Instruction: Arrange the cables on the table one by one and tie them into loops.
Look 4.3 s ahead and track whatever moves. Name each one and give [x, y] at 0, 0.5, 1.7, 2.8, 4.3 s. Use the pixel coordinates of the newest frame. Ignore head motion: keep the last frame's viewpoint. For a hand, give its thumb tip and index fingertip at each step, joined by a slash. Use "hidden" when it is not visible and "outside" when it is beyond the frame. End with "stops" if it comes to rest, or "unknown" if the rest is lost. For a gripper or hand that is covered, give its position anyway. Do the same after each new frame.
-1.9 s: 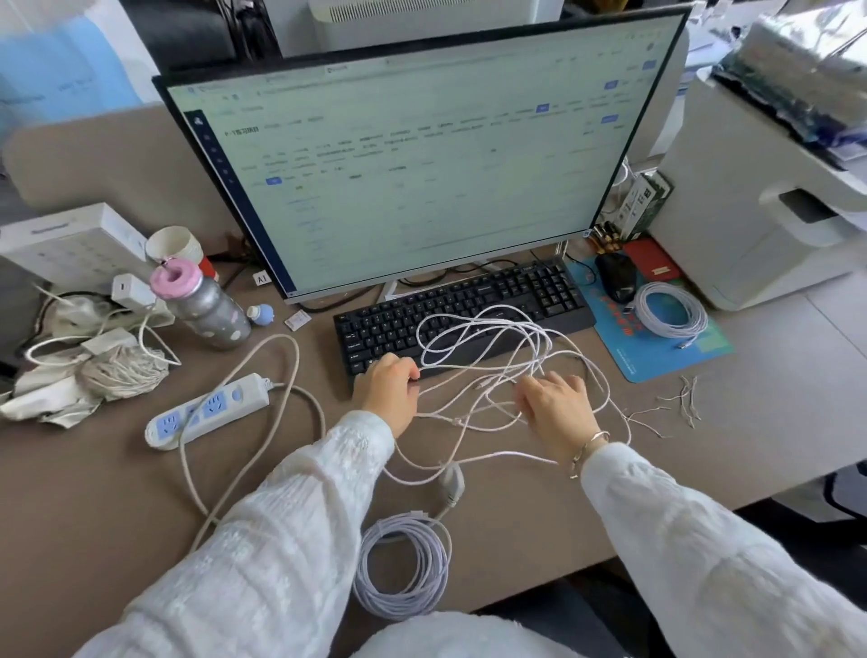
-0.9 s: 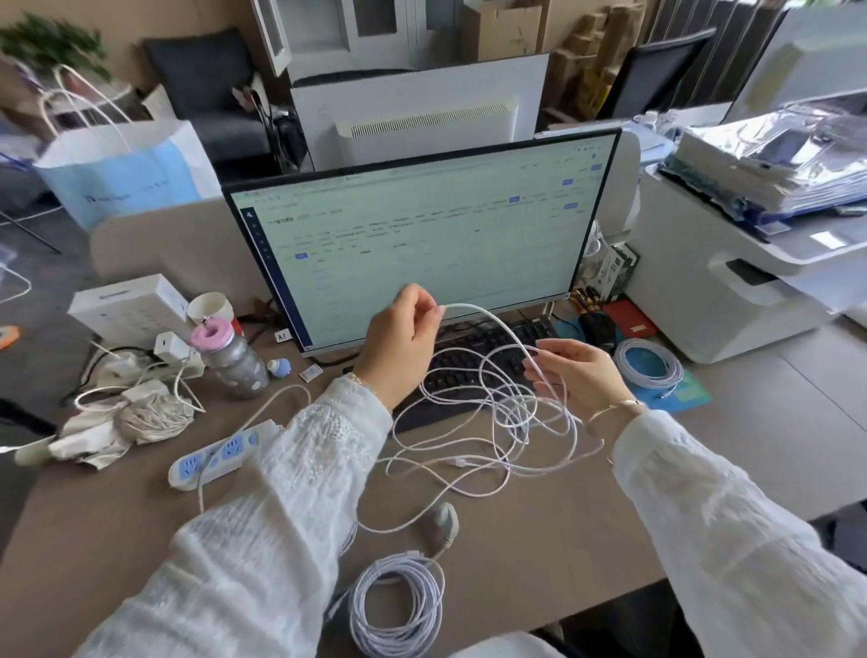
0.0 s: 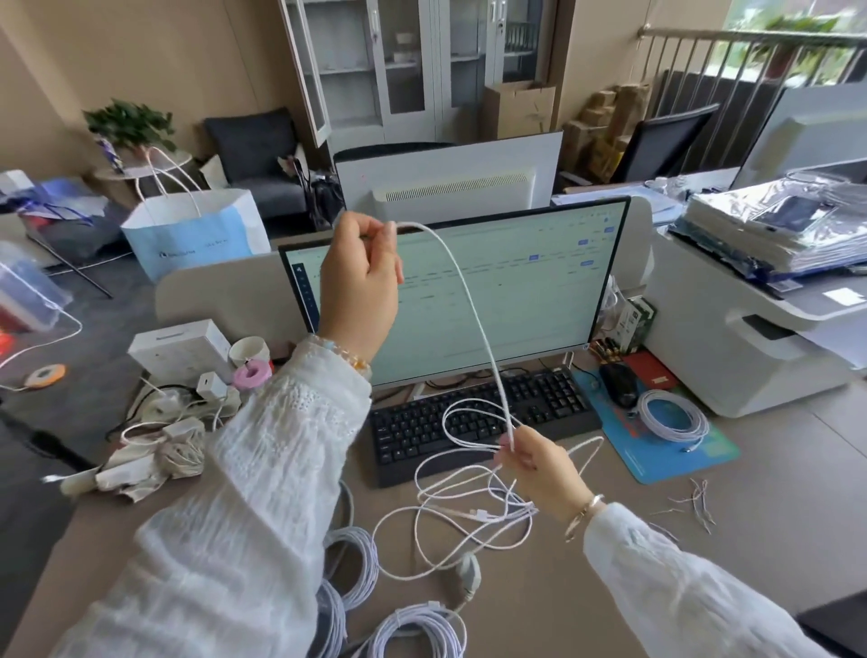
long white USB cable: [481, 468] [477, 473] [530, 486] [502, 426] [516, 459]
left hand: [387, 222]/[387, 239] [478, 365]/[478, 375] [513, 408]/[529, 426] [367, 266]/[386, 285] [498, 370]/[494, 386]
right hand: [501, 458]/[500, 452] [476, 431]/[456, 410] [538, 411]/[534, 418] [528, 429]/[522, 431] [515, 361]/[517, 381]

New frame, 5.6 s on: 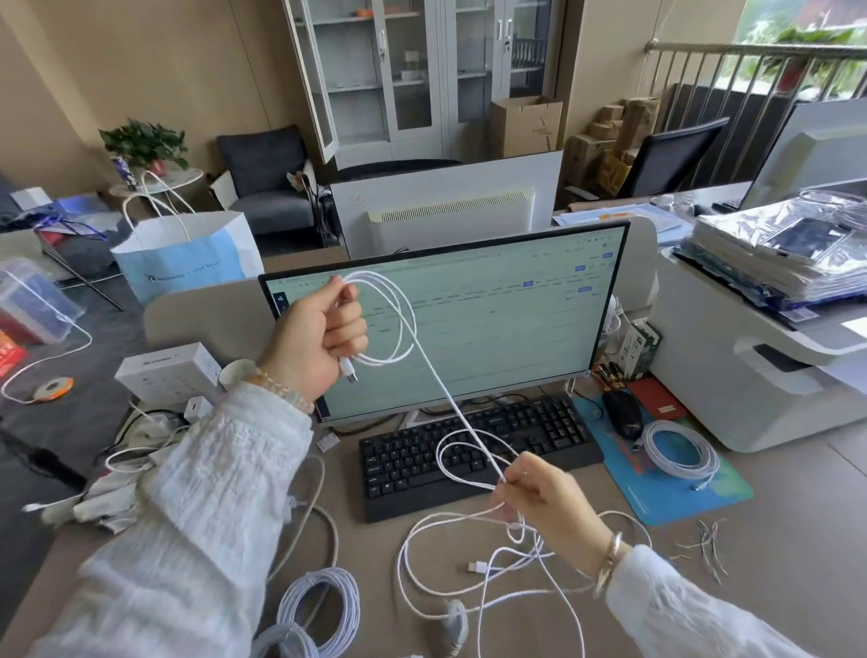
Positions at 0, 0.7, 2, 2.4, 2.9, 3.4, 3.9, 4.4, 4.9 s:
long white USB cable: [474, 454] [488, 504] [446, 399] [427, 423] [458, 442] [482, 463] [424, 338] [406, 380] [454, 414]
left hand: [344, 278]/[351, 297] [457, 351]/[457, 387] [326, 232]/[308, 259] [357, 271]/[347, 303] [441, 325]/[451, 366] [457, 344]/[430, 366] [296, 206]/[283, 228] [351, 252]/[346, 283] [433, 317]/[421, 354]
right hand: [500, 492]/[507, 493] [447, 378]/[451, 389] [474, 471]/[475, 474] [453, 426]/[448, 436] [441, 349]/[447, 352] [470, 345]/[498, 352] [499, 452]/[517, 452] [462, 427]/[477, 433] [463, 329]/[476, 334]

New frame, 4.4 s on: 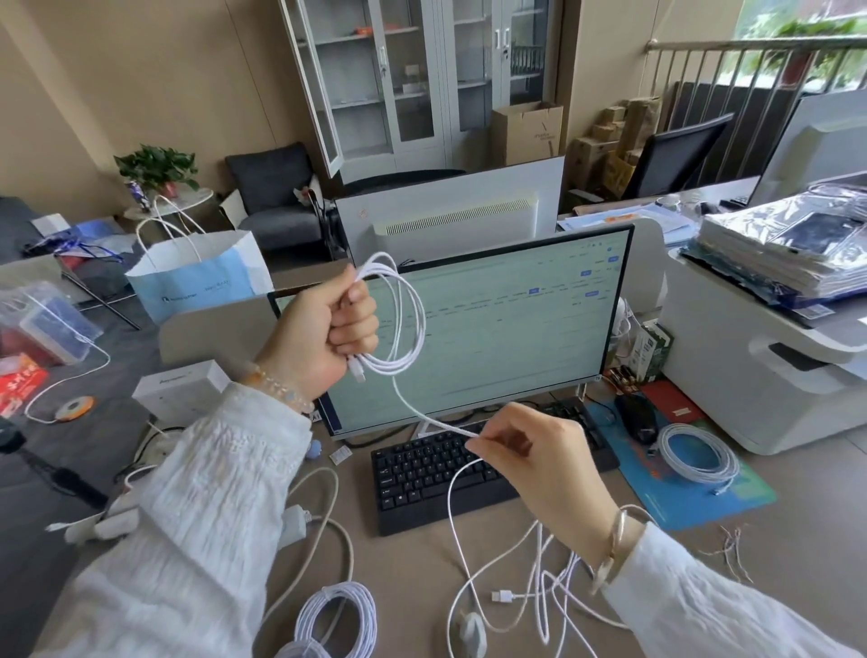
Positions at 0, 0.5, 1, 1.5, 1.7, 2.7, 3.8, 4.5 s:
long white USB cable: [413, 393] [462, 428] [511, 474] [463, 391] [446, 385] [460, 436] [435, 376] [441, 416]
left hand: [356, 269]/[351, 300] [438, 331]/[427, 368] [466, 362]/[453, 392] [380, 298]/[371, 323] [343, 290]/[345, 314] [443, 338]/[440, 377] [349, 298]/[342, 319] [414, 321]/[422, 362]
right hand: [471, 439]/[486, 445] [467, 342]/[480, 347] [501, 362]/[513, 367] [500, 436]/[495, 444] [498, 484]/[504, 467] [452, 382]/[444, 389] [536, 444]/[538, 441] [429, 441]/[446, 444]

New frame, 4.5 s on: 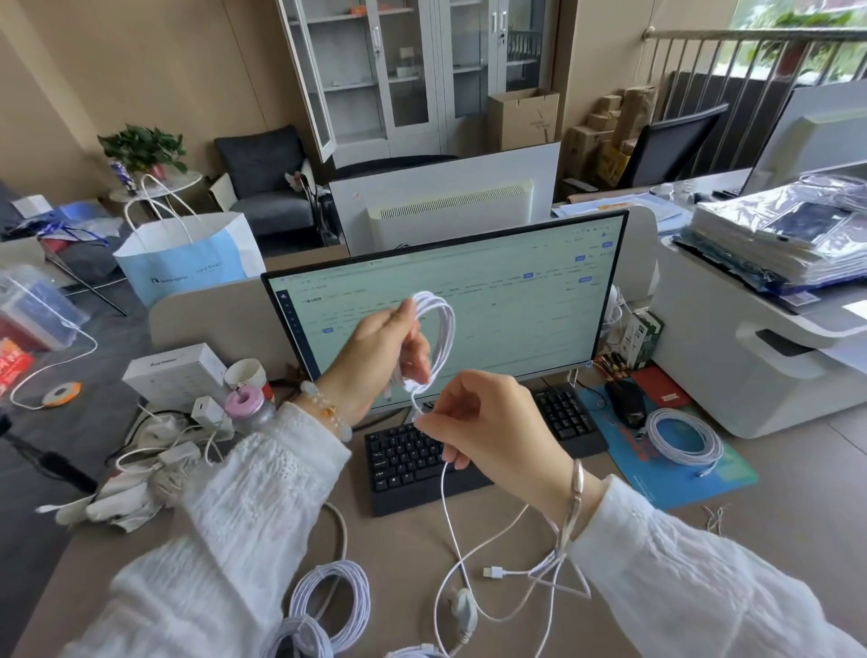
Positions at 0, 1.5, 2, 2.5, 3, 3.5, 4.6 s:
long white USB cable: [436, 393] [499, 459] [417, 330] [409, 378] [465, 451] [466, 433] [425, 387]
left hand: [410, 300]/[418, 341] [470, 349]/[453, 383] [335, 240]/[332, 278] [384, 285]/[378, 326] [454, 347]/[437, 388] [425, 318]/[408, 354] [403, 281]/[397, 329]
right hand: [424, 418]/[441, 421] [509, 350]/[504, 372] [493, 468]/[498, 467] [443, 423]/[438, 434] [457, 351]/[458, 360] [498, 363]/[502, 398] [424, 394]/[434, 378]

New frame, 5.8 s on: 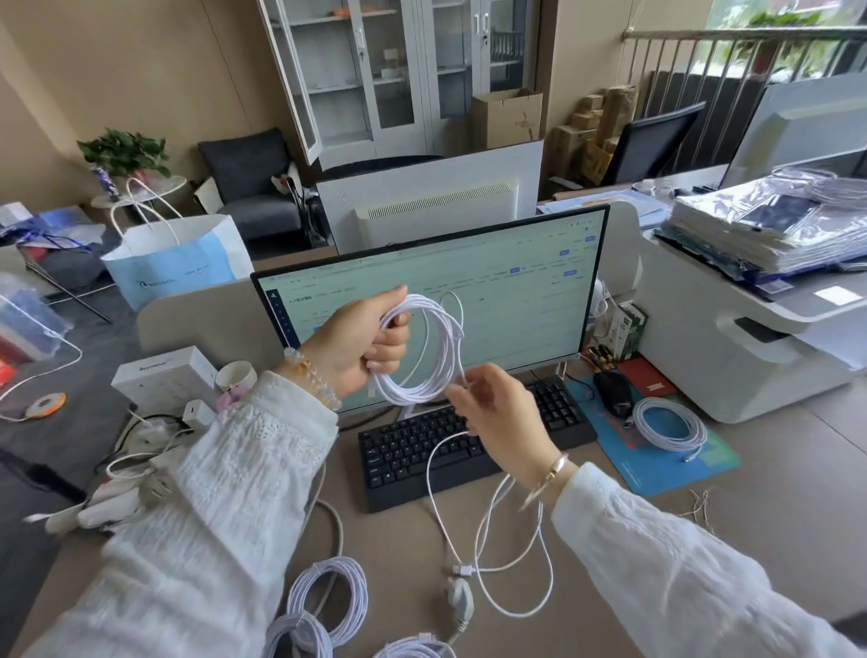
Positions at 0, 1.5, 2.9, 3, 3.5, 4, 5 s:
long white USB cable: [433, 380] [413, 425] [447, 436] [433, 410] [379, 332] [413, 395] [426, 379]
left hand: [408, 289]/[399, 323] [399, 330]/[396, 364] [419, 339]/[407, 373] [394, 314]/[385, 345] [302, 257]/[316, 282] [412, 327]/[412, 363] [401, 284]/[389, 312]
right hand: [447, 386]/[457, 383] [418, 354]/[418, 357] [447, 389]/[444, 400] [452, 399]/[445, 395] [473, 457]/[471, 457] [421, 375]/[424, 368] [494, 407]/[479, 383]

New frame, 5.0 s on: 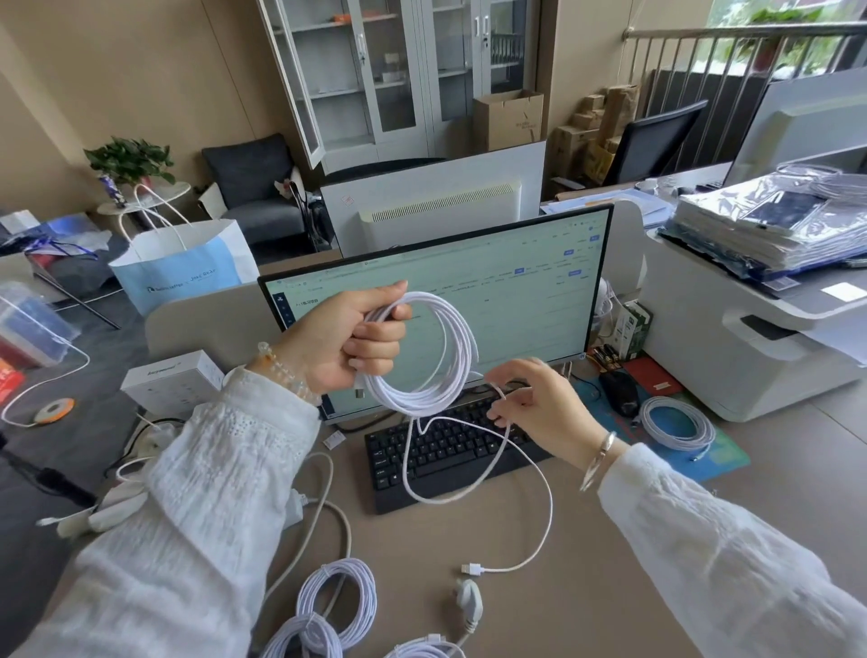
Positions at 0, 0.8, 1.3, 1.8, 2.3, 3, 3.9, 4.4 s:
long white USB cable: [433, 380] [456, 439] [472, 448] [466, 444] [457, 440] [390, 360] [373, 388] [437, 419]
left hand: [408, 286]/[397, 314] [465, 362]/[451, 399] [452, 398]/[463, 432] [486, 375]/[472, 380] [477, 373]/[448, 404] [365, 284]/[330, 317] [372, 344]/[361, 367] [407, 339]/[394, 377]
right hand: [501, 408]/[486, 384] [479, 384]/[456, 347] [482, 400]/[483, 400] [474, 376]/[466, 372] [449, 384]/[453, 360] [429, 464]/[431, 464] [402, 370]/[394, 372] [437, 324]/[442, 328]

